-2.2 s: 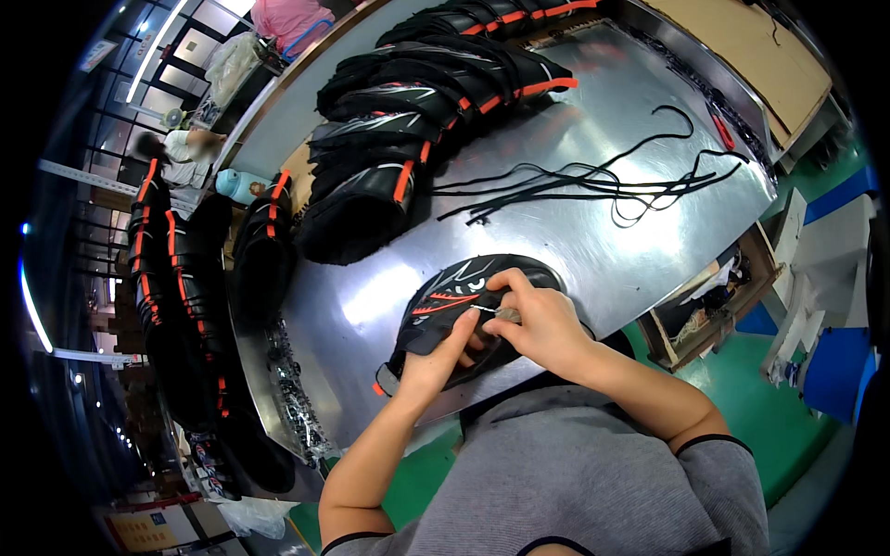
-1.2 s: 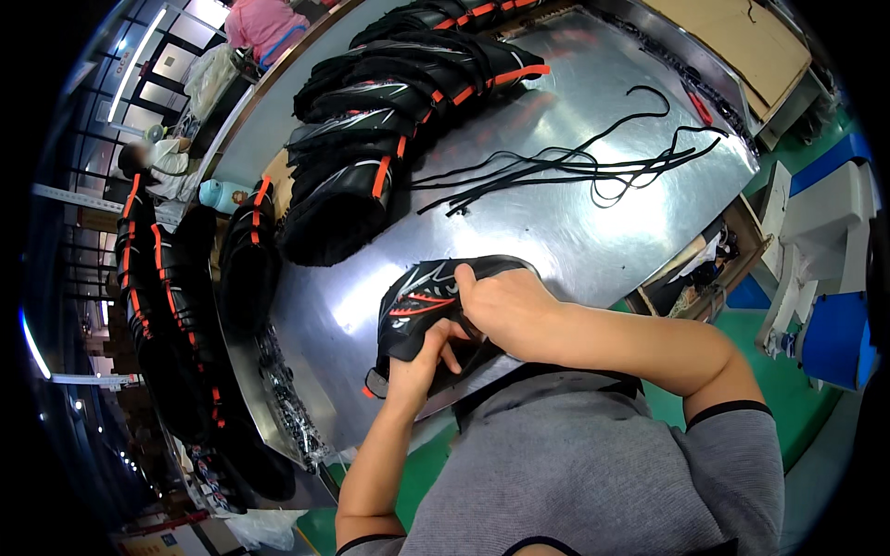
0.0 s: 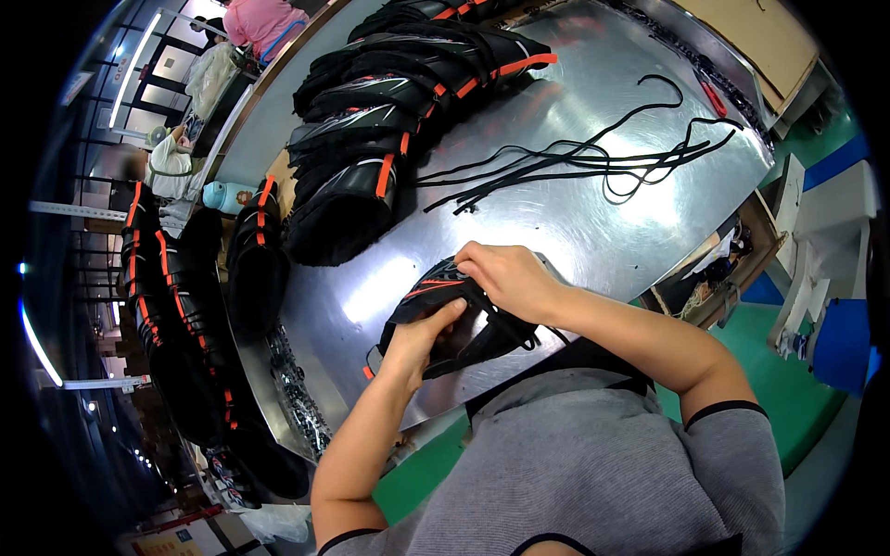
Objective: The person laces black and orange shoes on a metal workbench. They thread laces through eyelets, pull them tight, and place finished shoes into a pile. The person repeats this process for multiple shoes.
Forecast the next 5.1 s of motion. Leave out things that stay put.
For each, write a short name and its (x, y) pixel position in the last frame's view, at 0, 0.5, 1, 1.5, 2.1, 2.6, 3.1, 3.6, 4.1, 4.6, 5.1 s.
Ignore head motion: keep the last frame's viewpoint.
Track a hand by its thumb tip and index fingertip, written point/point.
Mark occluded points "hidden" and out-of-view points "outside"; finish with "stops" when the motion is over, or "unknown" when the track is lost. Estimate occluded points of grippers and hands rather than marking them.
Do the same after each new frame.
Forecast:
black and orange shoe upper: (456, 314) (459, 315) (453, 316) (459, 302) (454, 295) (444, 315) (445, 319) (456, 322) (463, 350) (450, 346) (448, 339)
lacing awl: hidden hidden (471, 231) (485, 332) (474, 325) (479, 334) (532, 330) (470, 351) (469, 303) (478, 312) (476, 336)
black shoelace: (509, 322) (384, 312) (476, 303) (471, 292) (467, 287) (465, 303) (472, 322) (477, 362) (473, 347) (485, 359) (485, 356)
left hand: (460, 302)/(453, 302) (290, 368)/(301, 354) (460, 349)/(455, 348) (457, 335)/(441, 323) (461, 335)/(455, 330) (465, 353)/(455, 340) (467, 369)/(465, 361) (470, 379)/(471, 376) (443, 345)/(417, 319) (461, 348)/(435, 342) (462, 346)/(434, 339)
right hand: (463, 268)/(464, 260) (472, 247)/(478, 242) (469, 238)/(465, 231) (489, 336)/(490, 324) (478, 324)/(492, 310) (482, 329)/(489, 316) (520, 350)/(526, 335) (464, 354)/(453, 347) (453, 326)/(446, 319) (470, 330)/(468, 305) (484, 340)/(484, 322)

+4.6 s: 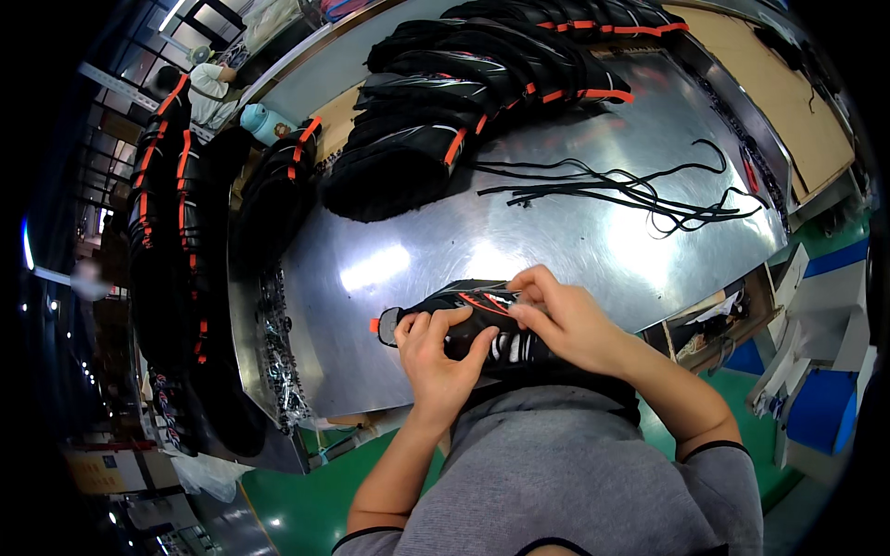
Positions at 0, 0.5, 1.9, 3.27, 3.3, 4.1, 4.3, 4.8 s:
black and orange shoe upper: (480, 325) (479, 318) (483, 314) (499, 288) (500, 288) (514, 284) (494, 253) (489, 252)
lacing awl: (520, 296) (509, 321) (516, 305) (535, 265) (536, 266) (568, 322) (548, 370) (547, 309)
black shoelace: (509, 347) (509, 344) (504, 337) (511, 296) (511, 296) (524, 292) (524, 297) (490, 256)
left hand: (487, 331)/(464, 318) (487, 330)/(464, 315) (479, 327)/(457, 307) (479, 287)/(459, 258) (478, 286)/(458, 256) (505, 325)/(500, 305) (494, 295)/(488, 284) (493, 300)/(494, 288)
right hand: (509, 311)/(511, 288) (515, 327)/(521, 309) (514, 315)/(527, 292) (537, 271)/(537, 256) (536, 270)/(537, 256) (556, 326)/(568, 319) (555, 373)/(565, 366) (516, 332)/(522, 330)

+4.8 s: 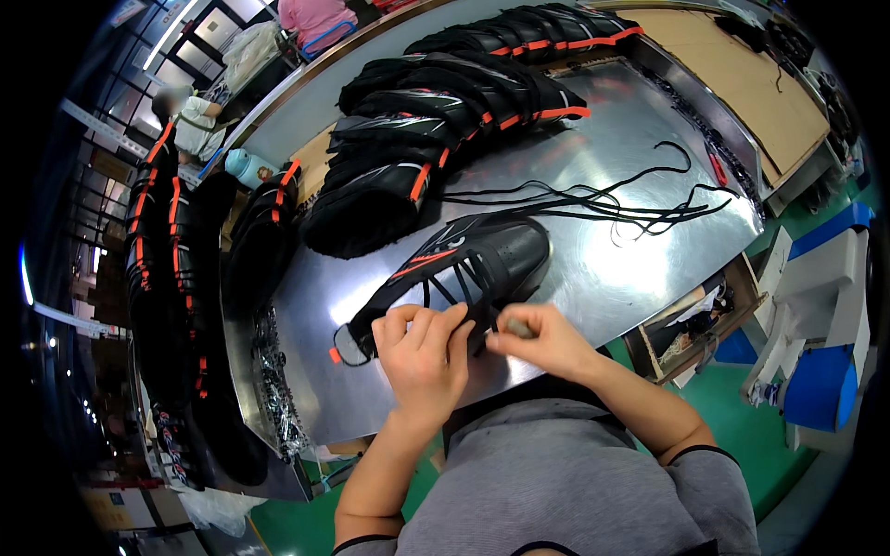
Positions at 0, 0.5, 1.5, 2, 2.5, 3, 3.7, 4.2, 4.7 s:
black and orange shoe upper: (453, 281) (455, 297) (459, 294) (461, 303) (451, 309) (443, 323) (465, 326) (453, 335) (449, 330)
lacing awl: (516, 328) (503, 297) (499, 322) (497, 314) (598, 282) (471, 336) (480, 317) (487, 304) (482, 331)
black shoelace: (456, 284) (475, 287) (474, 299) (474, 302) (463, 316) (463, 348) (470, 332) (478, 349) (475, 350)
left hand: (462, 324)/(460, 313) (463, 322)/(459, 310) (478, 324)/(465, 321) (473, 334)/(465, 325) (456, 347)/(455, 338) (453, 360)/(458, 351) (466, 362)/(464, 340) (463, 330)/(434, 314) (467, 335)/(439, 320)
right hand: (488, 352)/(495, 349) (483, 303)/(485, 291) (505, 321)/(513, 311) (494, 316)/(505, 303) (574, 295)/(581, 282) (483, 338)/(481, 328) (506, 255)/(497, 246) (466, 316)/(466, 313) (492, 332)/(494, 311)

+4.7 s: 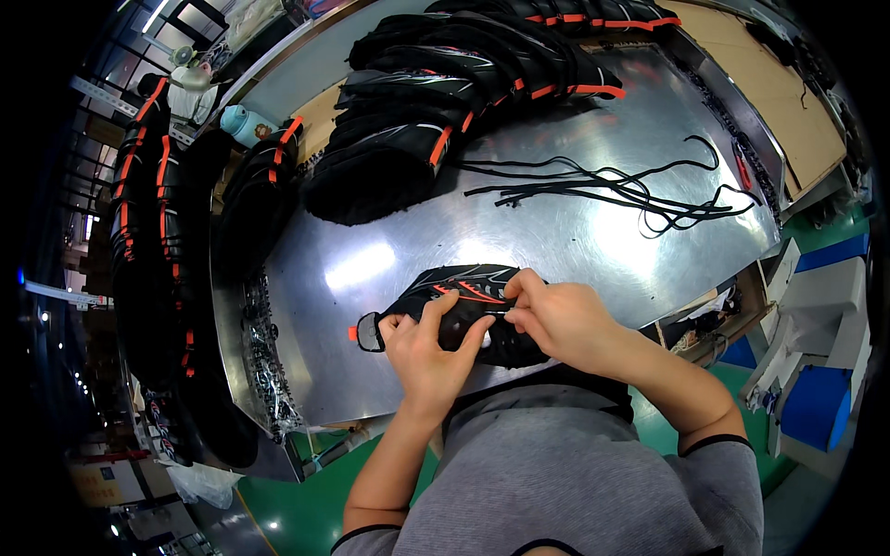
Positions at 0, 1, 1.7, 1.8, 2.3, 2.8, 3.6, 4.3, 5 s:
black and orange shoe upper: (466, 311) (478, 296) (477, 296) (476, 296) (473, 296) (470, 303) (474, 268) stops
lacing awl: (502, 314) (529, 267) (525, 267) (524, 267) (500, 293) (521, 298) (547, 303) (510, 269) (504, 298)
black shoelace: (494, 335) (496, 302) (493, 298) (493, 296) (483, 297) (477, 306) (486, 258) (478, 269) (484, 275)
left hand: (484, 318)/(456, 299) (464, 298)/(435, 251) (464, 286)/(423, 241) (465, 283)/(421, 240) (455, 309)/(452, 263) (469, 302)/(461, 266) (459, 316)/(440, 280) (478, 309)/(459, 290) (481, 324)/(484, 300)
right hand: (512, 317)/(515, 293) (523, 267)/(522, 259) (517, 263)/(520, 257) (517, 265)/(520, 259) (506, 297)/(504, 282) (487, 300)/(482, 293) (524, 309)/(516, 305) (493, 279)/(494, 268) (495, 299)/(503, 299)

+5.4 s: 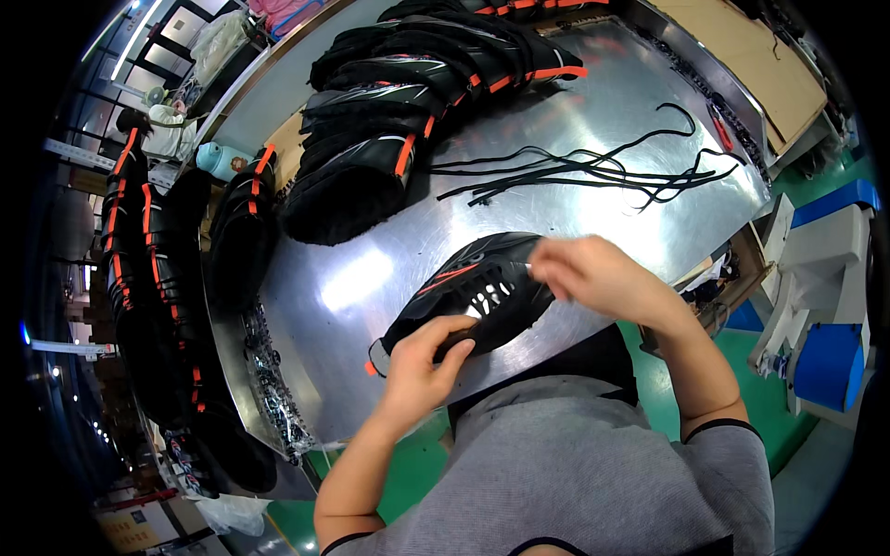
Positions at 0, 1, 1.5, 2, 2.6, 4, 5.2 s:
black and orange shoe upper: (467, 295) (438, 332) (282, 322) (264, 259) (239, 272) stops
black and orange shoe upper: (346, 190) (346, 190) (346, 190) (346, 190) (266, 266) (399, 316) (381, 344)
lacing awl: (533, 267) (477, 274) (478, 162) (497, 141) (552, 236) (454, 301) (450, 319)
black shoelace: hidden hidden (507, 168) (534, 157) (444, 278) (581, 304) (466, 363)
left hand: (468, 343)/(467, 318) (417, 401)/(408, 379) (307, 329)/(303, 337) (292, 238)/(280, 234) (241, 269)/(231, 267) (383, 308)/(439, 294) (436, 335)/(428, 318)
right hand: (537, 270)/(537, 275) (467, 280)/(469, 268) (467, 169)/(463, 156) (484, 150)/(488, 146) (543, 245)/(531, 239) (435, 310)/(439, 307) (461, 321)/(465, 302)

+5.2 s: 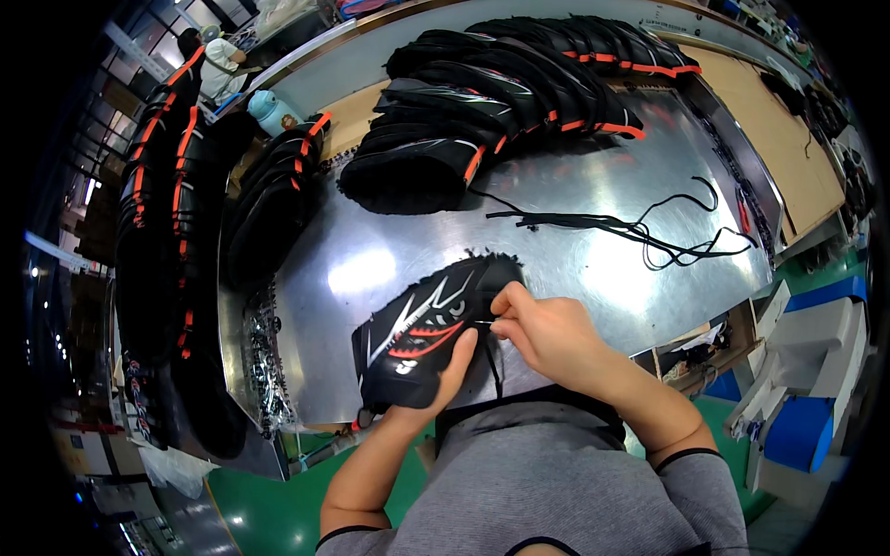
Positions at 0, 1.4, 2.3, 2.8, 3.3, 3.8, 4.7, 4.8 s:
black and orange shoe upper: (424, 331) (359, 186) (509, 309) (510, 297) (498, 305) (464, 299) (454, 317) (455, 316)
lacing awl: (489, 322) (589, 404) (531, 265) (511, 315) (538, 290) (565, 263) (542, 306) (539, 305)
black shoelace: (494, 367) (459, 284) (535, 335) (488, 259) (487, 287) (507, 365) (495, 369) (492, 368)
left hand: (470, 335)/(465, 318) (328, 251)/(321, 226) (497, 301)/(477, 302) (495, 295)/(475, 298) (479, 321)/(487, 310) (475, 339)/(480, 321) (474, 313)/(473, 311) (470, 314)/(468, 311)
right hand: (499, 327)/(507, 310) (575, 418)/(577, 412) (519, 267)/(524, 251) (517, 318)/(526, 310) (501, 322)/(509, 299) (533, 283)/(550, 259) (514, 314)/(524, 300) (512, 315)/(524, 300)

